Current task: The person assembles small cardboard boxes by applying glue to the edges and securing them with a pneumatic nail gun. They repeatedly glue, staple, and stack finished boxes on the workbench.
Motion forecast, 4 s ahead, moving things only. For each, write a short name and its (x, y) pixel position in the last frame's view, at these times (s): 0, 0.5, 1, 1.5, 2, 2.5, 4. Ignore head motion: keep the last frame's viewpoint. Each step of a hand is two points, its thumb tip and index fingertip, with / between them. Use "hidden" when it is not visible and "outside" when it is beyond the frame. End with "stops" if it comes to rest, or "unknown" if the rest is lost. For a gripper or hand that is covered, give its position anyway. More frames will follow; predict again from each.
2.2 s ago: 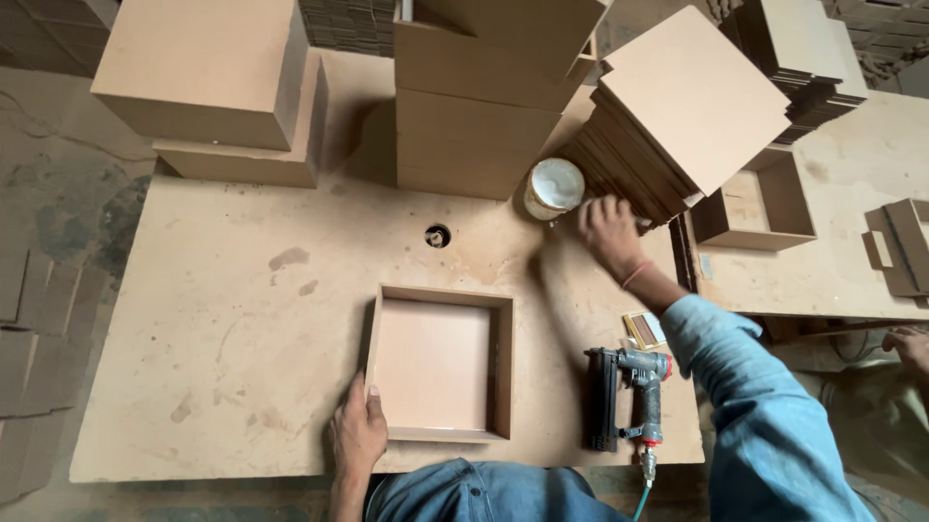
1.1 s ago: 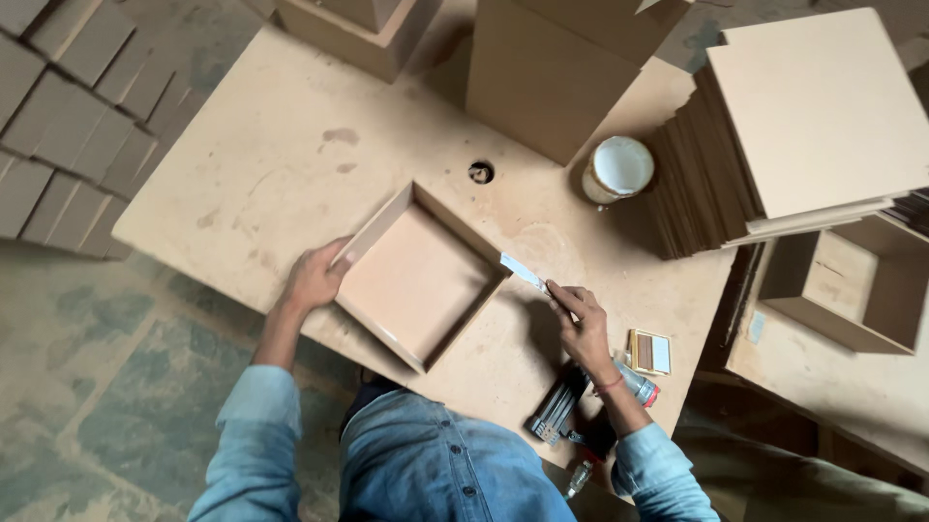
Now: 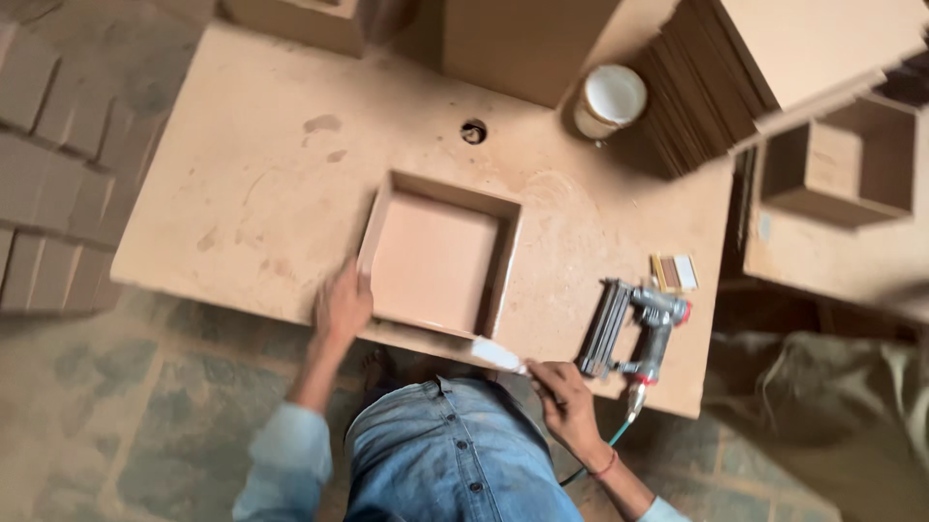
shallow square box: (441, 258) (440, 274) (449, 268) (449, 256) (445, 260) (461, 249) (448, 252)
glue spreader stick: (517, 364) (428, 388) (417, 375) (522, 339) (526, 347) (546, 342) (642, 158)
left hand: (367, 270)/(359, 261) (336, 269)/(340, 248) (377, 297)/(388, 266) (420, 320)/(420, 303) (366, 283)/(385, 251) (455, 323)/(441, 312) (387, 276)/(381, 235)
right hand: (538, 386)/(527, 363) (463, 428)/(466, 394) (434, 419)/(433, 386) (506, 377)/(521, 350) (531, 391)/(530, 352) (537, 372)/(556, 353) (647, 205)/(647, 172)

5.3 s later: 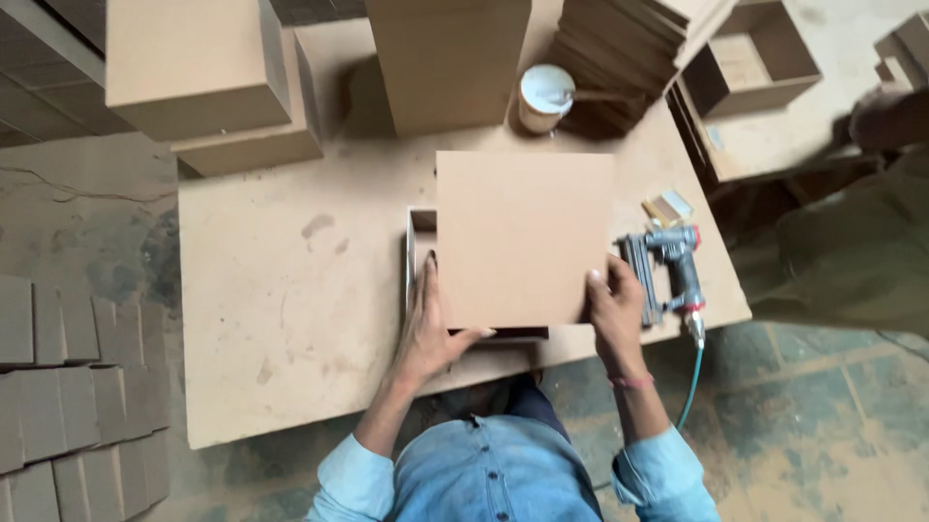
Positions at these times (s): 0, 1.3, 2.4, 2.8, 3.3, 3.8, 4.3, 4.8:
shallow square box: (422, 254) (475, 286) (483, 275) (487, 275) (480, 278) (479, 277) (475, 278) (470, 278)
flat square board panel: (524, 239) (480, 275) (485, 267) (488, 267) (489, 269) (492, 269) (495, 269) (499, 267)
grey and red pneumatic nail gun: (662, 270) (662, 270) (662, 268) (663, 278) (608, 362) (592, 366) (532, 370) (493, 376)
left hand: (487, 332)/(427, 260) (438, 347)/(415, 319) (435, 344)/(416, 326) (436, 343)/(424, 325) (445, 344)/(435, 324) (451, 344)/(440, 325) (444, 344)/(442, 322) (442, 341)/(445, 321)
right hand: (592, 268)/(595, 252) (550, 342)/(557, 320) (663, 288)/(683, 273) (665, 295)/(671, 292) (607, 397)/(609, 373) (591, 400)/(598, 387) (542, 409)/(549, 391) (506, 416)/(508, 378)

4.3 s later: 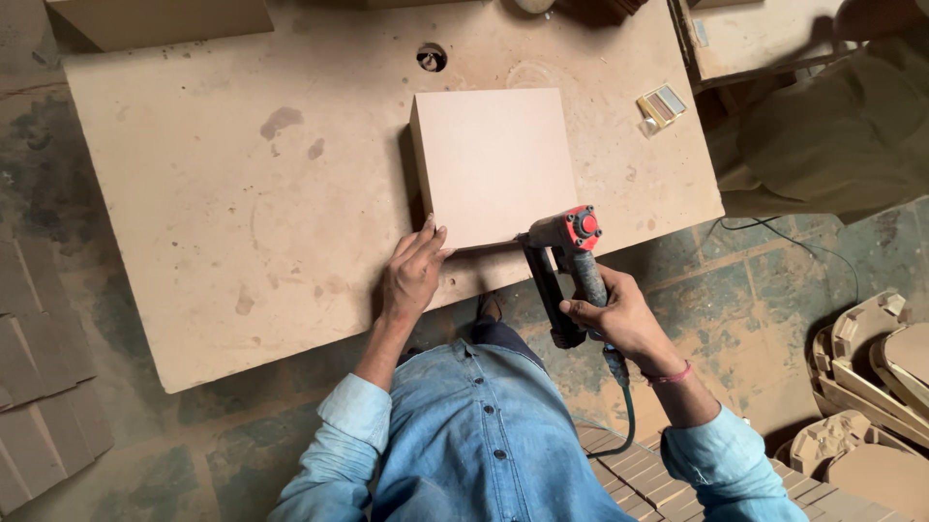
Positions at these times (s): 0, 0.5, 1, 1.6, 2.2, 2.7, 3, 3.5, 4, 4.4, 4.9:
shallow square box: (489, 174) (491, 172) (492, 166) (491, 169) (463, 208) (457, 208) (459, 206) (467, 207) stops
flat square board panel: (495, 168) (498, 166) (499, 161) (496, 164) (463, 204) (458, 204) (459, 201) (468, 201) stops
grey and red pneumatic nail gun: (562, 267) (526, 275) (499, 276) (621, 272) (688, 221) (645, 175) (637, 173) (623, 210) (610, 235) (587, 266) (596, 256)
left hand: (444, 252)/(442, 229) (442, 249)/(446, 227) (440, 245)/(446, 224) (519, 197)/(493, 164) (552, 199)/(551, 164) (550, 197)/(536, 168) (552, 197)/(541, 168) (530, 253)/(500, 227) (520, 275)/(493, 257) (513, 286)/(486, 268) (507, 292)/(483, 274)
right hand: (564, 306)/(567, 288) (533, 314)/(528, 278) (510, 314)/(506, 282) (609, 303)/(618, 299) (673, 255)/(669, 239) (654, 205)/(633, 183) (648, 200)/(623, 177) (644, 229)/(619, 210) (634, 250)/(609, 231) (617, 277)/(598, 263) (625, 269)/(610, 255)

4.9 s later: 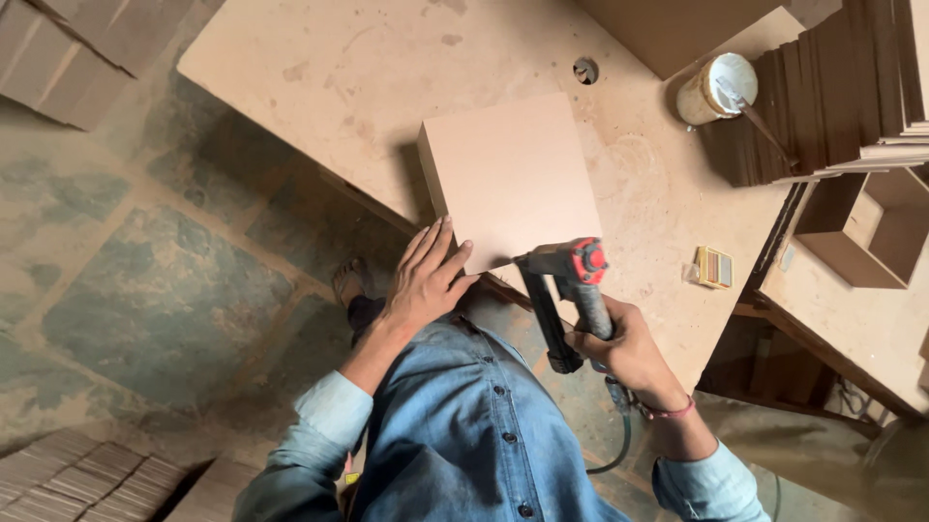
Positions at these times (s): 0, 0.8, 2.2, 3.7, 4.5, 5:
shallow square box: (507, 187) (510, 196) (522, 192) (529, 194) (552, 176) (552, 176)
flat square board panel: (511, 183) (511, 194) (528, 187) (535, 189) (559, 173) (558, 172)
grey and red pneumatic nail gun: (563, 294) (654, 318) (624, 287) (604, 332) (672, 288) (669, 286)
left hand: (470, 276)/(467, 242) (576, 159)/(573, 107) (527, 274)/(536, 245) (470, 226)/(492, 160) (507, 256)/(504, 226) (508, 256)/(505, 228)
right hand: (574, 337)/(572, 318) (633, 352)/(637, 343) (622, 328)/(618, 300) (596, 369)/(603, 363) (648, 323)/(653, 298) (647, 322)/(651, 297)

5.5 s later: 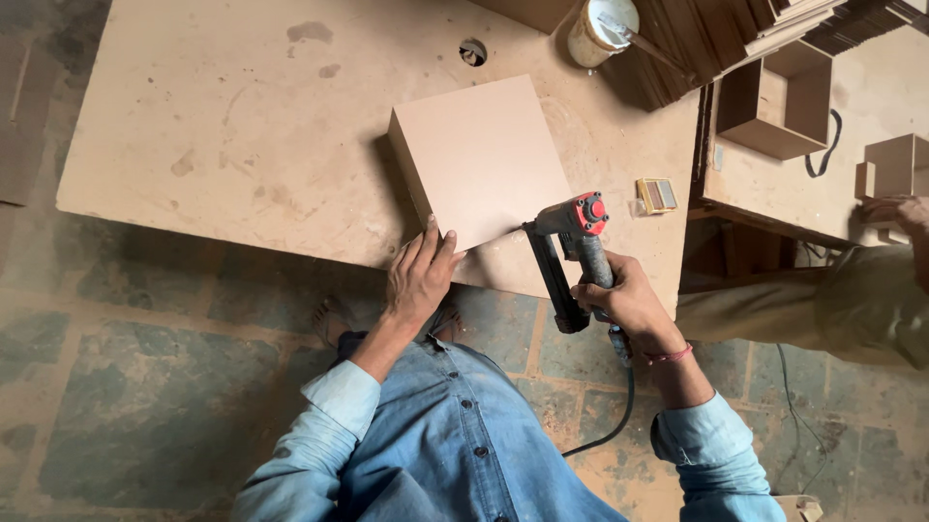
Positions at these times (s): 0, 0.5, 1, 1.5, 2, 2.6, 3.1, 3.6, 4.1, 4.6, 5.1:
shallow square box: (478, 168) (477, 169) (476, 165) (488, 168) (485, 164) (373, 195) outside outside outside outside outside
flat square board panel: (483, 162) (482, 162) (480, 159) (492, 162) (487, 159) (371, 189) outside outside outside outside outside
grey and red pneumatic nail gun: (568, 254) (545, 262) (520, 270) (597, 268) (611, 232) stops
left hand: (462, 256)/(450, 232) (455, 256)/(451, 233) (443, 254)/(453, 231) (443, 261)/(441, 237) (427, 202)/(391, 179) (296, 222)/(293, 191) outside outside outside outside outside
right hand: (577, 291)/(570, 263) (557, 300)/(548, 270) (537, 312)/(527, 282) (608, 281)/(599, 269) (584, 183)/(583, 168) (436, 202)/(441, 198) outside outside outside outside outside

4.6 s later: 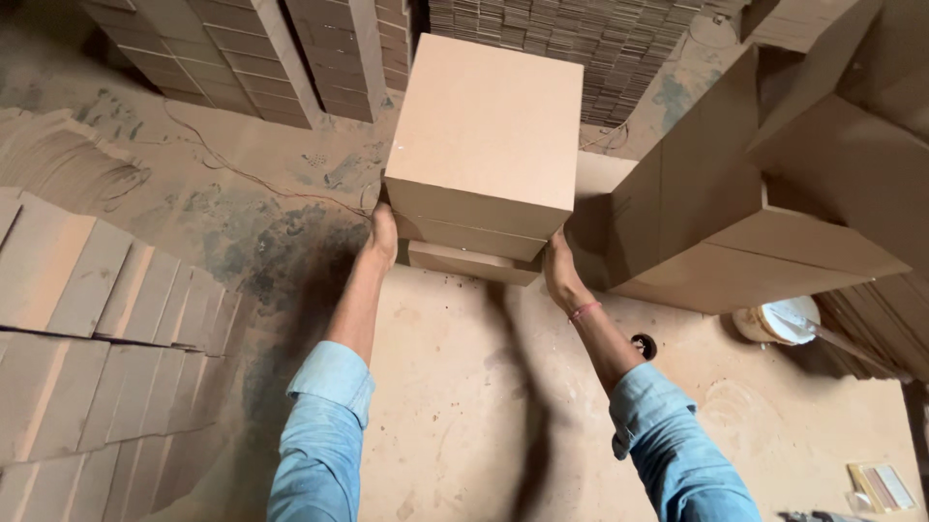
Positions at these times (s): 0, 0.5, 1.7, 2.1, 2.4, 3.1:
shallow square box: (483, 145) (493, 154) (465, 169) (488, 160) (485, 157) (502, 169)
flat square board panel: (486, 122) (496, 132) (471, 145) (493, 138) (490, 136) (509, 141)
closed square box: (469, 239) (476, 248) (449, 258) (471, 253) (464, 255) (462, 243)
open square box: (864, 80) (864, 80) (864, 80) (864, 80) (864, 80) outside
left hand: (380, 173)/(403, 167) (393, 194)/(412, 186) (417, 259)/(396, 246) (433, 234)/(397, 218) (427, 232)/(393, 221) (406, 420)/(410, 415)
right hand: (560, 212)/(540, 204) (566, 228)/(549, 212) (523, 287)/(540, 248) (542, 253)/(548, 242) (540, 256)/(550, 241) outside

